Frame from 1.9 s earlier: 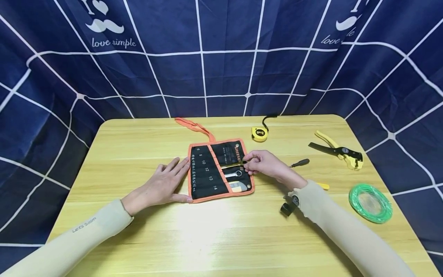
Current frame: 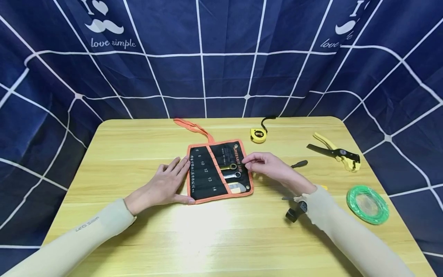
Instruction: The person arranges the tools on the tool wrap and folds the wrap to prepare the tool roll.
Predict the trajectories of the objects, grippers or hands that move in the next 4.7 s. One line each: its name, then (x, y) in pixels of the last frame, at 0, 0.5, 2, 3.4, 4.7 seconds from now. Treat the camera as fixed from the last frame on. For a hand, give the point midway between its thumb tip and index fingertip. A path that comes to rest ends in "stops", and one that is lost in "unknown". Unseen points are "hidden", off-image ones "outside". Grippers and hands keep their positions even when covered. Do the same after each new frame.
yellow-handled screwdriver: (288, 199) (288, 199) (288, 199) (309, 193) (290, 163)
right hand: (251, 166) (272, 165) (336, 198) (335, 197) (317, 164)

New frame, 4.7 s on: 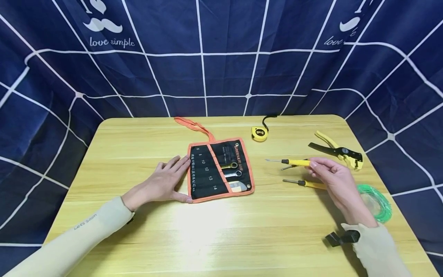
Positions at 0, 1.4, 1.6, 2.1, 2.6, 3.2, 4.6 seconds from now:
yellow-handled screwdriver: (290, 162) (248, 152) (243, 153) (236, 156) (231, 157) (227, 158) (223, 159)
right hand: (318, 163) (271, 149) (267, 150) (259, 151) (251, 153) (244, 156) (236, 157)

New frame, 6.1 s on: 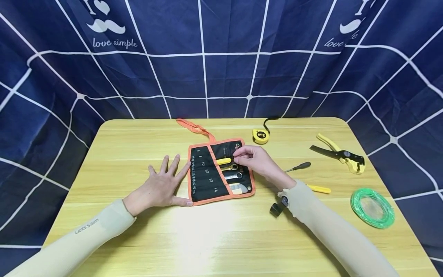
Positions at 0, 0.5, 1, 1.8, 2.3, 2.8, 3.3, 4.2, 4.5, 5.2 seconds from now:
yellow-handled screwdriver: (316, 188) (316, 188) (316, 188) (316, 188) (316, 188) (309, 186) (305, 181) (291, 162) (282, 155) (249, 151)
right hand: (241, 159) (255, 158) (277, 161) (316, 173) (328, 183) (328, 190) (326, 189) (318, 167) (307, 159) (273, 150)

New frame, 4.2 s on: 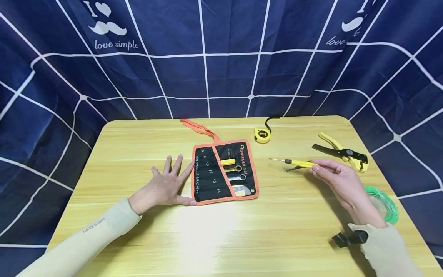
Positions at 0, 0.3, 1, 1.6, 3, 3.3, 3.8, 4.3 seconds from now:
yellow-handled screwdriver: (293, 162) (284, 156) (251, 152) (238, 154) (226, 155) stops
right hand: (321, 167) (309, 159) (275, 150) (260, 152) (243, 154) (241, 154) stops

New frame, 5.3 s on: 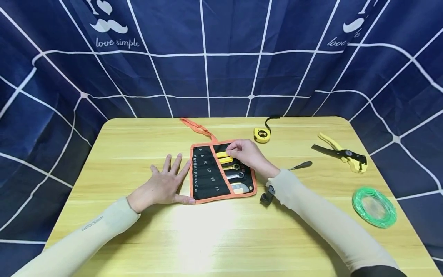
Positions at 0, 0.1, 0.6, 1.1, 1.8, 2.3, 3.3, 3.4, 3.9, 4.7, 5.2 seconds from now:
small black screwdriver: (300, 165) (300, 165) (300, 165) (300, 165) (300, 165) (300, 165) (300, 165) (300, 165) (299, 167) (293, 166) (290, 152)
right hand: (233, 152) (234, 153) (234, 152) (234, 151) (247, 147) (270, 146) (318, 156) (320, 157) (315, 165) (310, 168) (306, 156)

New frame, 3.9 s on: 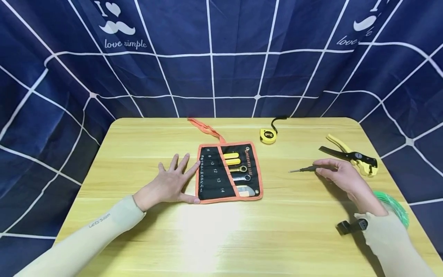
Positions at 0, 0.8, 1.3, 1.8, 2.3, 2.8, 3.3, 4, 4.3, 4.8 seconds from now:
small black screwdriver: (306, 169) (299, 168) (296, 153) (276, 148) (256, 148) (243, 148) (236, 149) (228, 150) (226, 150) (224, 151)
right hand: (322, 167) (317, 170) (314, 158) (294, 149) (274, 148) (261, 147) (252, 148) (240, 148) (236, 149) (234, 150)

